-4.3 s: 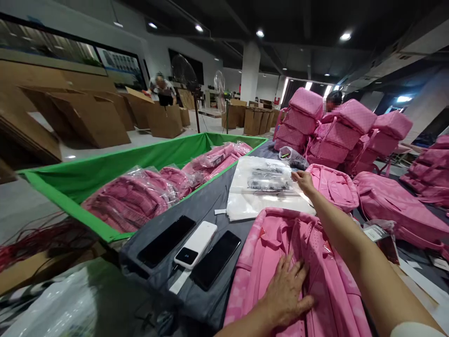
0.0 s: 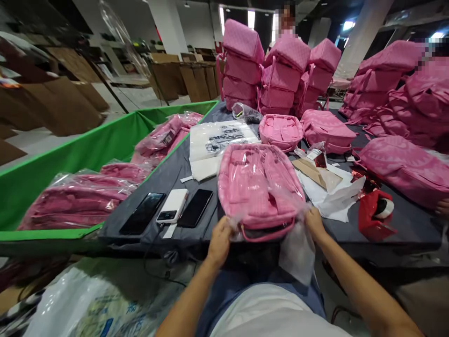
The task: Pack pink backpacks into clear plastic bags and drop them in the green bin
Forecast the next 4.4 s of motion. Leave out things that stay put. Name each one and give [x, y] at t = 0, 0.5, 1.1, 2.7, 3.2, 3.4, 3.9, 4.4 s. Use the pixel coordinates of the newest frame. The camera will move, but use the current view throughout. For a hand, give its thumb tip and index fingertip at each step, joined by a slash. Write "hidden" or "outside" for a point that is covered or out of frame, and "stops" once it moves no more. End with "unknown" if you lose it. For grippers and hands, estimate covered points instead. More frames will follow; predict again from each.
pink backpack: [260, 189] [252, 179] stops
clear plastic bag: [260, 194] [250, 193] stops
dark red hang tag with barcode: hidden hidden hidden [296, 270] [296, 261] [294, 256] [301, 254] [298, 256]
left hand: [229, 225]/[229, 229] [262, 239]/[262, 239] [292, 241]/[283, 247] [289, 243]/[288, 241] [287, 244]/[284, 243] [293, 260]/[289, 245] [299, 252]/[301, 251] [283, 245]/[283, 254]
right hand: [303, 205]/[303, 215] [297, 233]/[301, 234] [310, 232]/[307, 228] [289, 286]/[284, 296] [306, 244]/[296, 240] [296, 246]/[295, 251] [300, 242]/[293, 246] [302, 246]/[306, 256]

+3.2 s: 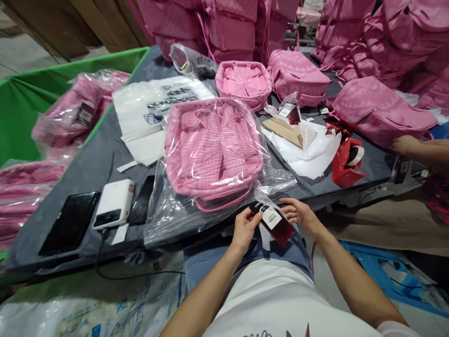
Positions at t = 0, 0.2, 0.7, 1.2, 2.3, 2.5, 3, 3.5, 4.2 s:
pink backpack: [214, 150] [214, 150] [214, 150] [214, 150] [214, 150] [214, 150] [216, 149] [216, 148] [216, 159]
clear plastic bag: [213, 167] [213, 167] [213, 167] [213, 167] [213, 167] [213, 167] [228, 150] [228, 157] [223, 174]
dark red hang tag with barcode: [276, 224] [275, 220] [281, 216] [278, 218] hidden hidden [264, 179] hidden hidden
left hand: [266, 210]/[263, 210] [274, 223]/[269, 210] [279, 214]/[281, 213] [263, 212]/[264, 220] unknown
right hand: [285, 206]/[276, 203] [275, 211]/[276, 214] [278, 206]/[273, 210] [281, 209]/[286, 216] [297, 238]/[295, 241] [296, 201]/[289, 197] [319, 127]/[306, 138] [302, 186]/[300, 179] [303, 199]/[314, 212]

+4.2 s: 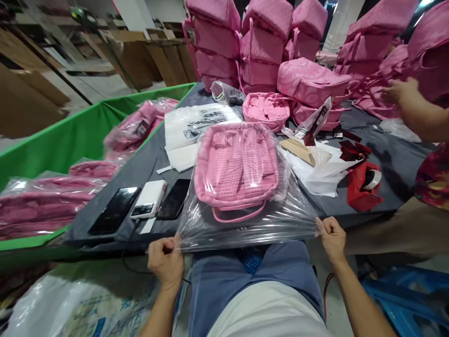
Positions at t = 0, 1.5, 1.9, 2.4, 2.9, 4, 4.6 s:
clear plastic bag: [240, 185] [248, 185] [241, 182] [242, 182] [243, 180] [234, 179] [233, 179]
left hand: [179, 232]/[174, 246] [175, 249]/[173, 240] [167, 237]/[176, 245] [192, 222]/[182, 212] [235, 216]/[232, 220] [236, 209]/[230, 215] [237, 205]/[229, 216]

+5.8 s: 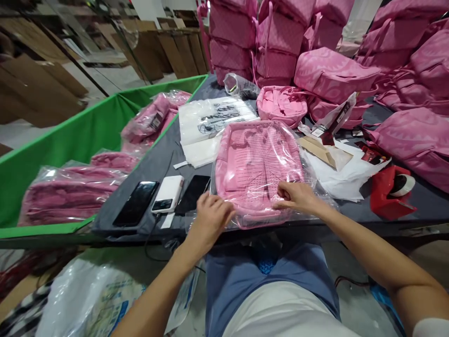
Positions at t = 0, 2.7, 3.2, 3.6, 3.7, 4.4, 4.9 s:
right hand: [270, 205]/[283, 198] [407, 222]/[420, 238] [388, 225]/[394, 234] [348, 239]/[355, 253] [342, 246]/[352, 258] [239, 219]/[238, 220] [240, 233]/[244, 233]

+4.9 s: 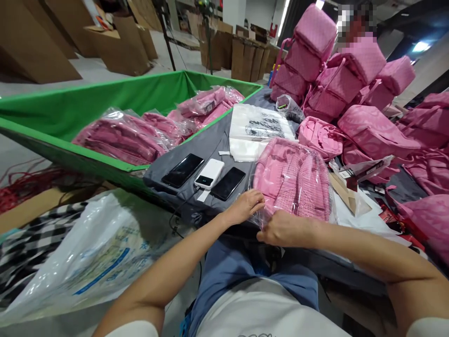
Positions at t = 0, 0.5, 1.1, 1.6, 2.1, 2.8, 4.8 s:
pink backpack: [293, 183] [294, 184] [294, 179] [292, 181] [292, 183] [290, 182] [166, 113]
clear plastic bag: [293, 187] [295, 189] [296, 184] [293, 186] [293, 188] [290, 187] [166, 113]
left hand: [265, 204]/[262, 207] [265, 204]/[263, 206] [265, 201]/[262, 204] [265, 201]/[263, 204] [264, 201]/[263, 204] [266, 201]/[262, 205] [265, 199]/[273, 188]
right hand: [266, 235]/[267, 236] [270, 259]/[272, 261] [274, 236]/[276, 239] [273, 209]/[278, 210] [270, 211]/[277, 197] [264, 239]/[253, 227] [312, 159]/[310, 155]

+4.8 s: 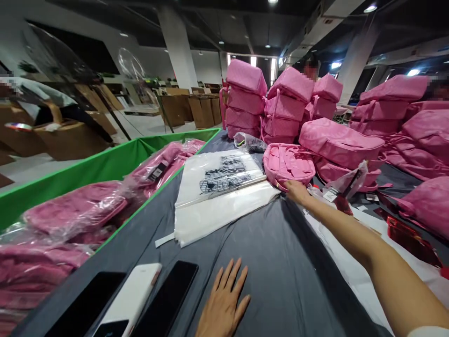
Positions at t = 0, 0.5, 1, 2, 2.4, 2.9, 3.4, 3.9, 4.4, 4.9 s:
pink camouflage backpack: [289, 165] [291, 158] outside [266, 311] [247, 273] [238, 273] [241, 269] [255, 283] stops
clear plastic bag: [221, 175] [221, 175] [221, 175] [221, 175] [221, 175] [221, 175] [221, 175] [210, 180] [231, 184] [227, 178]
right hand: [287, 193]/[283, 187] [297, 165]/[297, 164] outside [252, 220]/[253, 223] [222, 210]/[222, 207] [214, 212]/[220, 208] [210, 204]/[218, 204] [223, 162]/[227, 166] [272, 177]/[269, 177] [265, 173]/[270, 175]

